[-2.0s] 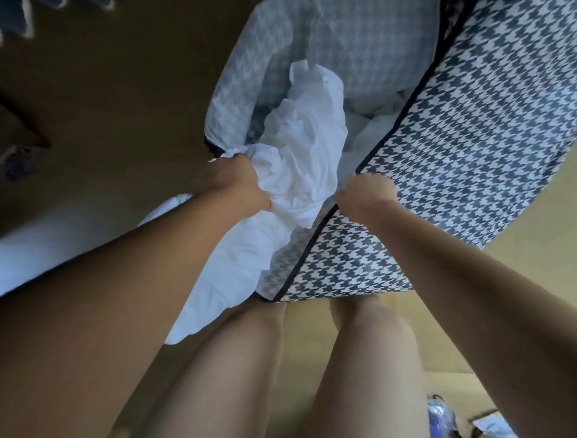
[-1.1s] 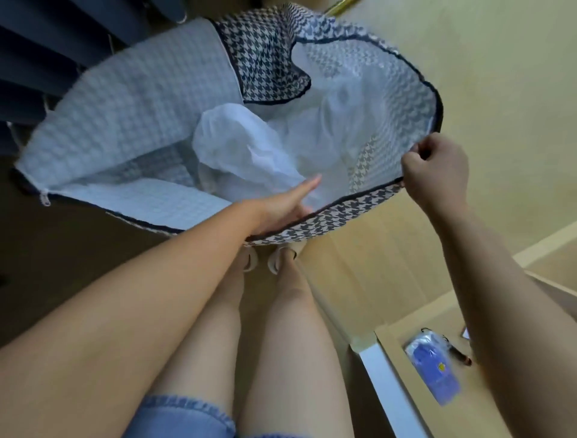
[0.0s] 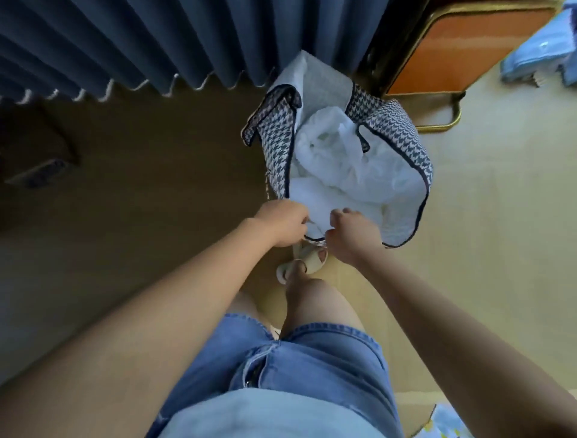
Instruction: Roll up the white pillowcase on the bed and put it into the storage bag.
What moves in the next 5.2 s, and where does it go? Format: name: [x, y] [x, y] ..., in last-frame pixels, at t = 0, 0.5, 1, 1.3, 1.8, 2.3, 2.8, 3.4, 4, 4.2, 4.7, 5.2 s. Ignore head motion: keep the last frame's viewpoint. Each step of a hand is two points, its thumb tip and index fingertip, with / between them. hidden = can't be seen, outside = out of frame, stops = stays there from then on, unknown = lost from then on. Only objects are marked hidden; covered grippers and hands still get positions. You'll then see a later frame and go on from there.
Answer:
houndstooth storage bag: [338, 154] [225, 295] hidden hidden hidden hidden hidden hidden hidden hidden hidden hidden
left hand: [304, 220]/[301, 221] [41, 399]/[50, 389] outside outside outside outside outside outside outside outside outside outside
right hand: [335, 228]/[334, 221] [93, 355]/[102, 342] outside outside outside outside outside outside outside outside outside outside

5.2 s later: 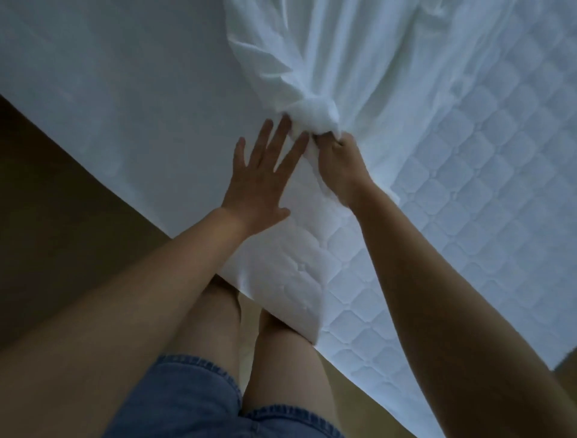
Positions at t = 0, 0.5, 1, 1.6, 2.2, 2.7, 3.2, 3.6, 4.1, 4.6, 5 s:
white duvet cover with red lettering: [361, 63] outside outside outside outside outside outside outside outside outside outside
left hand: [292, 207]/[303, 123] [351, 239]/[337, 231] unknown
right hand: [320, 128]/[305, 141] [355, 278]/[420, 211] [488, 171]/[466, 175] unknown

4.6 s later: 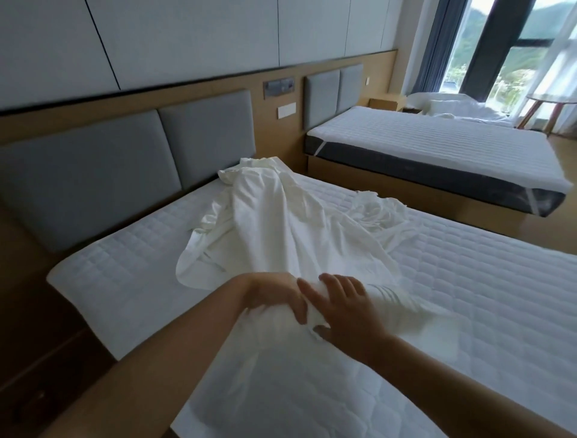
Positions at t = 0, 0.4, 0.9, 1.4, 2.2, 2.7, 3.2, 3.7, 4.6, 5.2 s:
white duvet cover with red lettering: [298, 266] [294, 272] [297, 273] [296, 291] [297, 305] [282, 301] [285, 323] [284, 364] [270, 395] [286, 358]
left hand: [305, 322]/[310, 316] [313, 365]/[319, 283] [298, 339]/[301, 325] [311, 366]/[318, 297] [317, 379]/[306, 321] [293, 372]/[290, 356] [291, 394]/[304, 336] outside/[284, 424] [287, 419]/[279, 391] [285, 377]/[281, 356]
right hand: [317, 354]/[303, 280] [327, 327]/[322, 306] [308, 368]/[292, 291] [329, 344]/[325, 341] [323, 375]/[316, 358] [291, 397]/[287, 319] [323, 385]/[313, 383] outside/[292, 386] [287, 417]/[295, 395] [293, 348]/[295, 361]

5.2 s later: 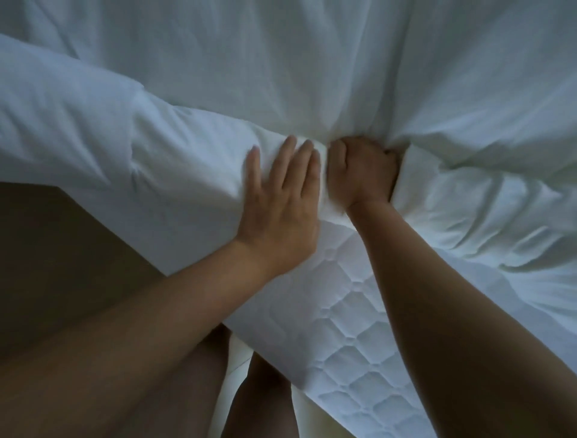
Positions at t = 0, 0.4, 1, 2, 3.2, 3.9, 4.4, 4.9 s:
white duvet cover with red lettering: [320, 154] [323, 120] [338, 67] [303, 189] [337, 95] [328, 205] [318, 175] [316, 134]
left hand: [307, 201]/[309, 152] [321, 181]/[310, 139] [353, 116]/[335, 87] [304, 251]/[294, 215] [353, 109]/[326, 118] [322, 208]/[299, 198] [298, 219]/[300, 186] [316, 146]/[291, 137]
right hand: [343, 136]/[334, 153] [352, 121]/[356, 115] [365, 68]/[358, 95] [307, 198]/[303, 199] [352, 102]/[352, 111] [339, 244]/[344, 223] [318, 201]/[324, 191] [328, 117]/[331, 142]

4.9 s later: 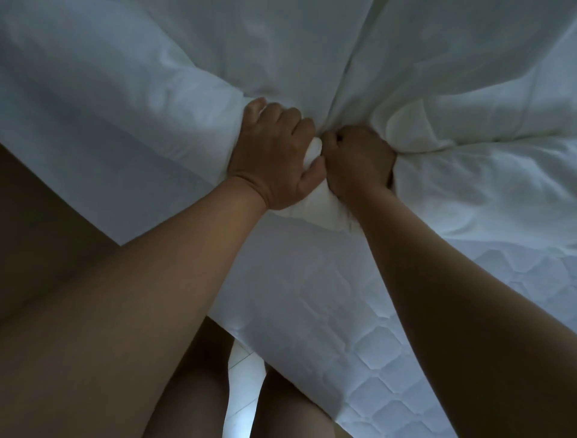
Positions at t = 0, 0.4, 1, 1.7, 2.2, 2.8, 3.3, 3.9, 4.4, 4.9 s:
white duvet cover with red lettering: [320, 140] [329, 128] [287, 182] [291, 170] [311, 125] [321, 98] [314, 201] [326, 176] [359, 98] [347, 78]
left hand: [320, 152]/[295, 142] [342, 115]/[314, 115] [292, 188]/[274, 185] [257, 253]/[279, 205] [298, 177]/[289, 134] [330, 72]/[309, 65] [323, 201]/[308, 199] [289, 217]/[296, 171] [354, 51]/[332, 55] [375, 17]/[346, 24]
right hand: [332, 123]/[334, 148] [318, 164]/[350, 152] [298, 208]/[304, 207] [308, 249]/[321, 219] [329, 128]/[348, 126] [351, 59]/[352, 84] [333, 206]/[342, 207] [297, 209]/[345, 153] [325, 149]/[366, 106] [370, 63]/[384, 78]

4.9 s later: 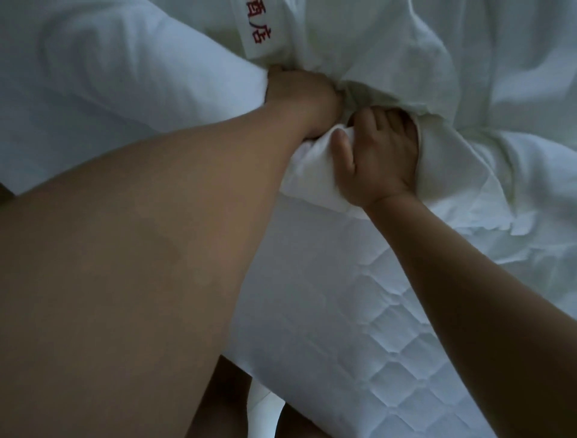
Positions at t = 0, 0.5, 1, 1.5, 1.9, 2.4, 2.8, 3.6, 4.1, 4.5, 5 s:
white duvet cover with red lettering: [325, 135] [317, 238] [348, 200] [346, 154] [322, 210] [264, 270] [220, 247] [382, 274] [412, 290] [372, 265] [309, 267]
left hand: [342, 83]/[320, 86] [328, 217]/[314, 197] [346, 158]/[332, 165] [350, 88]/[328, 90] [335, 156]/[313, 153] [176, 198]/[184, 214] [93, 179]/[87, 190] [346, 236]/[348, 191] [387, 332]/[404, 238] [388, 336]/[398, 268] [339, 342]/[407, 259]
right hand: [338, 128]/[356, 133] [335, 234]/[345, 232] [344, 233]/[383, 190] [330, 195]/[362, 103] [307, 258]/[333, 189] [217, 317]/[251, 213] [192, 298]/[243, 208] [335, 314]/[340, 282] [555, 342]/outside [485, 217]/[484, 182] [351, 213]/[344, 198]

